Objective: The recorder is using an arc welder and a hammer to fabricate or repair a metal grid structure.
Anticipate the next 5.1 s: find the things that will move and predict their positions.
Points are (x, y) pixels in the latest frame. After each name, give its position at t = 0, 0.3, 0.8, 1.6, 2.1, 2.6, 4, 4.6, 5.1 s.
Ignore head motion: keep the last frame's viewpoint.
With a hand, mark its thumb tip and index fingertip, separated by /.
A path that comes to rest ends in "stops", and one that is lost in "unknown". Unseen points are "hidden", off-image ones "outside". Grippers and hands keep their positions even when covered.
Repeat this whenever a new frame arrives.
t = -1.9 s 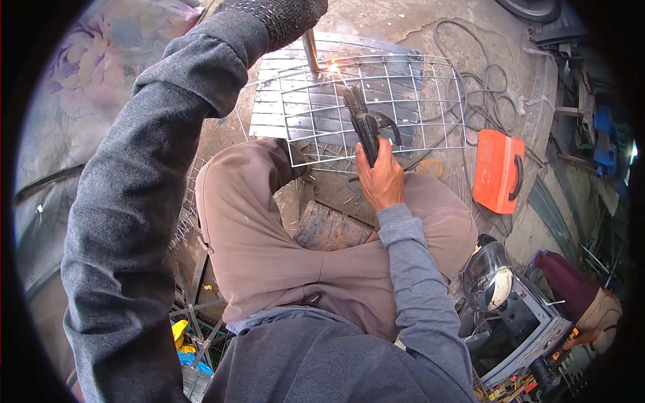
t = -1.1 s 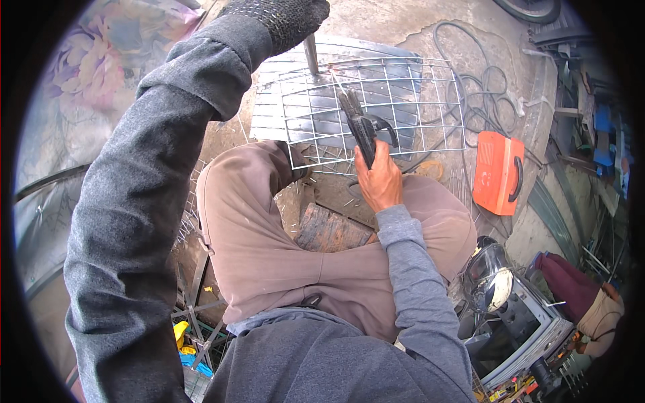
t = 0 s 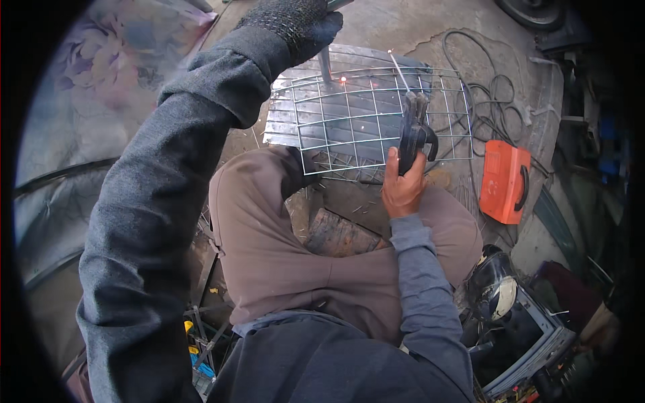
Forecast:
metal hammer: (324, 60) (332, 49) (315, 48) (314, 47) (257, 72) (229, 89) (218, 124) (209, 108) (209, 98)
black welding electrode holder: (413, 134) (415, 134) (409, 114) (415, 110) (400, 124) (389, 135) stops
left hand: (330, 20)/(305, 10) (316, 20)/(314, 11) (316, 21)/(288, 7) (317, 23)/(283, 14) (244, 66)/(227, 70) (223, 83)/(206, 81) (203, 113)/(191, 111) (201, 100)/(191, 97) (194, 83)/(184, 77)
right hand: (389, 151)/(405, 149) (391, 148)/(405, 146) (393, 135)/(407, 136) (400, 131)/(411, 129) (380, 144)/(390, 141) (367, 158)/(377, 154) (370, 159)/(384, 148) (371, 160)/(384, 151) (372, 159)/(385, 155)

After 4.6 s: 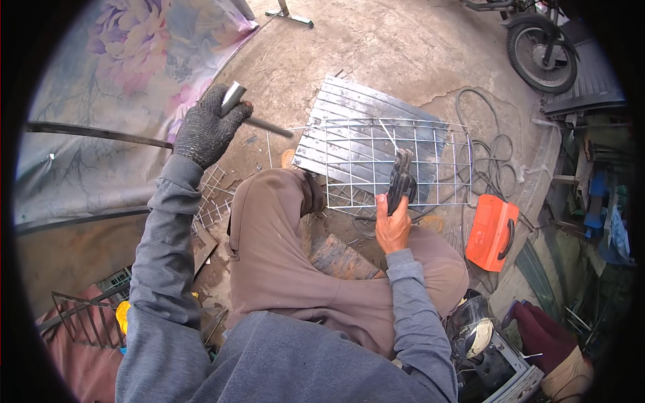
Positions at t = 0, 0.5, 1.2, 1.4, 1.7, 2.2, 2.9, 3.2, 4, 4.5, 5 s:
metal hammer: (255, 120) (259, 111) (320, 99) (322, 99) (328, 99) (328, 96) (330, 97) (328, 95) (296, 95) (265, 107) (248, 95)
black welding electrode holder: (401, 180) (403, 181) (403, 180) (402, 180) (402, 180) (393, 178) (388, 179) (388, 183) (399, 187) (403, 188) (403, 190)
left hand: (251, 111)/(238, 103) (252, 92)/(239, 83) (325, 78)/(308, 69) (329, 79)/(312, 70) (337, 78)/(317, 67) (331, 68)/(307, 58) (331, 75)/(309, 61) (318, 68)/(318, 59) (293, 71)/(282, 59) (265, 87)/(251, 76) (245, 79)/(232, 69)

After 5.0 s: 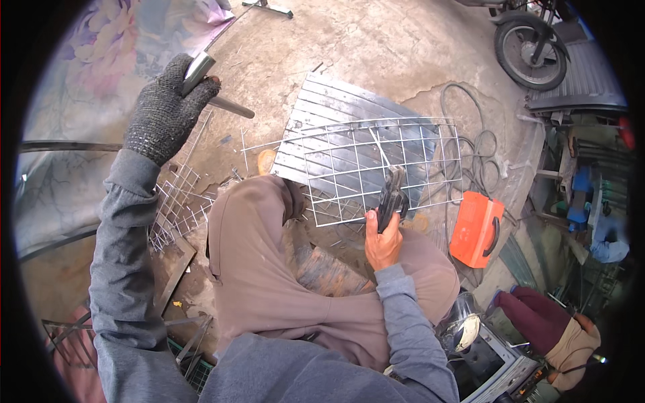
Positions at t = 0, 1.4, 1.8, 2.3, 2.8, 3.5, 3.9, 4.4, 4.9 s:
metal hammer: (220, 102) (290, 114) (296, 116) (306, 116) (310, 124) stops
black welding electrode holder: (391, 197) (394, 193) (391, 193) (389, 192) (375, 191) (360, 189) (358, 190) (357, 190) hidden
left hand: (216, 83)/(200, 71) (285, 91)/(270, 78) (306, 89)/(276, 75) (314, 85)/(283, 72) (317, 82)/(291, 67) (315, 79)/(290, 65) (305, 77)/(278, 62) stops
right hand: (370, 215)/(381, 211) (370, 214)/(379, 210) (369, 214)/(379, 211) (366, 214)/(378, 209) (359, 213)/(373, 205) (353, 213)/(366, 203) stops

